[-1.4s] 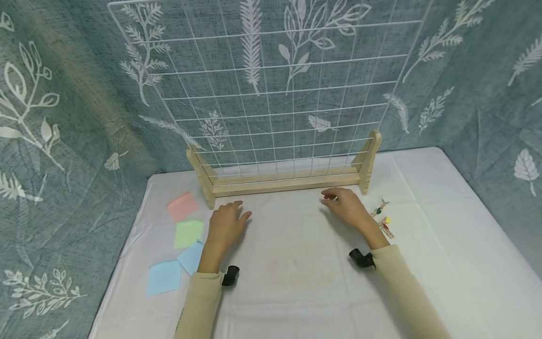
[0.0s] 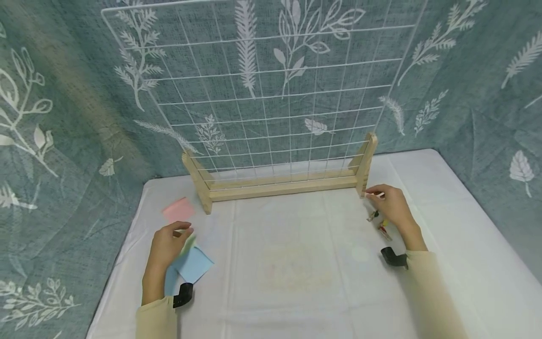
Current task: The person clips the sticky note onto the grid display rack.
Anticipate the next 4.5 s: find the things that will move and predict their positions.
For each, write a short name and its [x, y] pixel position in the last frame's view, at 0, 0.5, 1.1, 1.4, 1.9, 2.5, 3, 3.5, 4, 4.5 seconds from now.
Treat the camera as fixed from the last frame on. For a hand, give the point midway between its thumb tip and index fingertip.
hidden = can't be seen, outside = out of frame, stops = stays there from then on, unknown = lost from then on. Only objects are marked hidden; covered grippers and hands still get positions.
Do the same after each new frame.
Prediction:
blue sticky note: [169, 282] [169, 282] [169, 282] [169, 282] [164, 284] [158, 280] [156, 270] [164, 252] [183, 234] [193, 216]
wooden clip with white ornament: [381, 206] [381, 206] [381, 206] [381, 206] [381, 205] [381, 201] [378, 200] [370, 200] [357, 196] [344, 193]
left hand: [184, 225] [163, 235] [148, 257] [147, 266] [143, 267] [134, 263] [127, 255] [135, 237] [157, 218] [169, 201]
right hand: [354, 192] [367, 198] [369, 201] [371, 197] [369, 199] [369, 192] [365, 191] [356, 193] [343, 189] [331, 186]

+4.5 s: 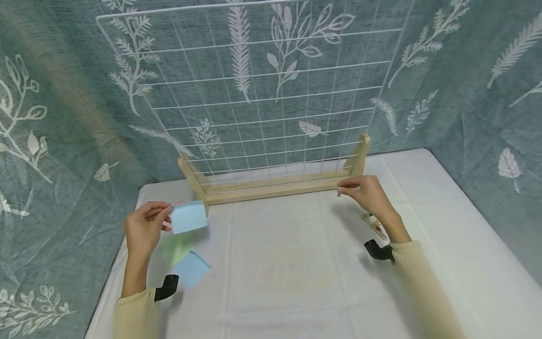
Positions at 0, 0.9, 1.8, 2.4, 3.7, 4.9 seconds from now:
blue sticky note: [189, 218] [194, 193] [194, 163] [192, 149] [175, 96] [163, 54]
wooden clip with white ornament: [339, 193] [317, 176] [293, 148] [273, 125] [225, 83] [165, 16]
left hand: [165, 205] [169, 182] [168, 154] [162, 139] [139, 83] [121, 38]
right hand: [326, 186] [302, 171] [280, 145] [261, 123] [210, 77] [148, 1]

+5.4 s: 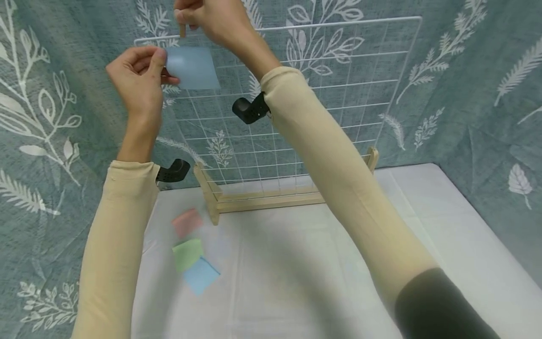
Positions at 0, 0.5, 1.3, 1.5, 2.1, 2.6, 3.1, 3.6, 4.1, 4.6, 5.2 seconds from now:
left hand: [159, 55] [158, 47] [158, 53] [161, 64] [165, 92] [170, 123] [184, 143] [188, 164] [191, 186] [189, 203] [196, 229]
right hand: [171, 21] [169, 24] [167, 23] [177, 21] [209, 75] [237, 106] [254, 129] [272, 149] [296, 164] [313, 176] [341, 189]

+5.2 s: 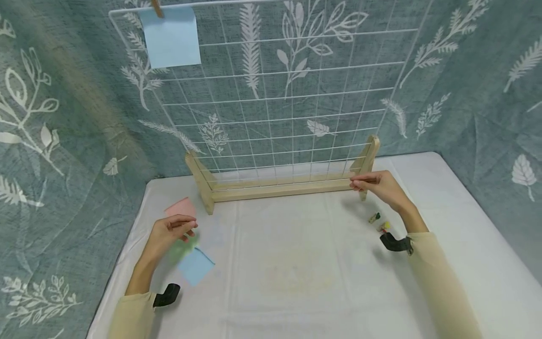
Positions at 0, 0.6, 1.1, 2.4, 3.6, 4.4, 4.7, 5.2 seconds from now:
blue sticky note: [196, 266] [196, 266] [196, 266] [205, 242] [214, 231] [218, 228] [219, 226] [220, 218]
wooden clip with yellow ornament: [385, 226] [385, 226] [382, 225] [385, 204] [376, 194] [360, 191] [361, 186] [353, 181]
left hand: [188, 220] [189, 239] [189, 244] [185, 230] [194, 219] [197, 216] [198, 215] [199, 207]
right hand: [339, 180] [368, 207] [370, 220] [370, 200] [359, 190] [347, 188] [347, 182] [338, 177]

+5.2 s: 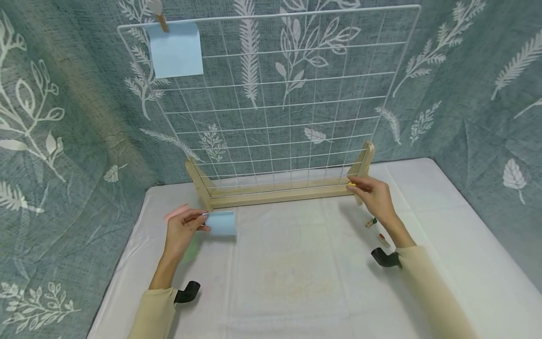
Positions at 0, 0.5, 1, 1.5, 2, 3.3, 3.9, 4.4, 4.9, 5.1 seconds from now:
blue sticky note: [220, 223] [223, 207] [233, 190] [239, 180] [245, 161] [252, 112] [249, 80] [240, 54] [236, 47] [236, 48]
wooden clip with yellow ornament: [350, 186] [334, 181] [323, 174] [314, 164] [303, 145] [285, 94] [283, 70] [275, 21] [242, 2] [237, 3]
left hand: [199, 213] [199, 199] [209, 182] [215, 170] [220, 153] [222, 102] [217, 68] [205, 41] [201, 31] [200, 31]
right hand: [335, 182] [320, 178] [308, 168] [299, 160] [290, 141] [272, 89] [269, 68] [263, 16] outside outside

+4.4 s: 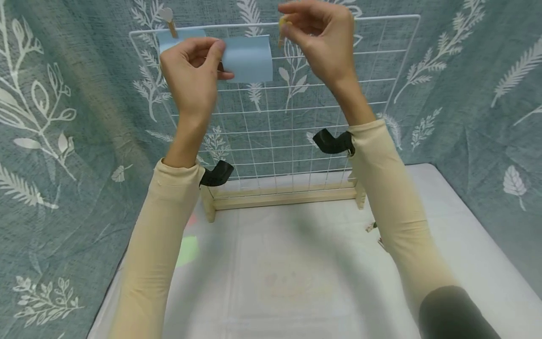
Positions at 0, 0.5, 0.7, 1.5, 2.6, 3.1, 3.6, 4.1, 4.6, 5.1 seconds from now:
wooden clip with yellow ornament: [282, 29] [250, 10] [246, 11] [241, 15] [242, 22] [243, 22] [243, 17] stops
right hand: [270, 24] outside outside [232, 4] [230, 8] [230, 8] [233, 4] [233, 4] [233, 2] [233, 8]

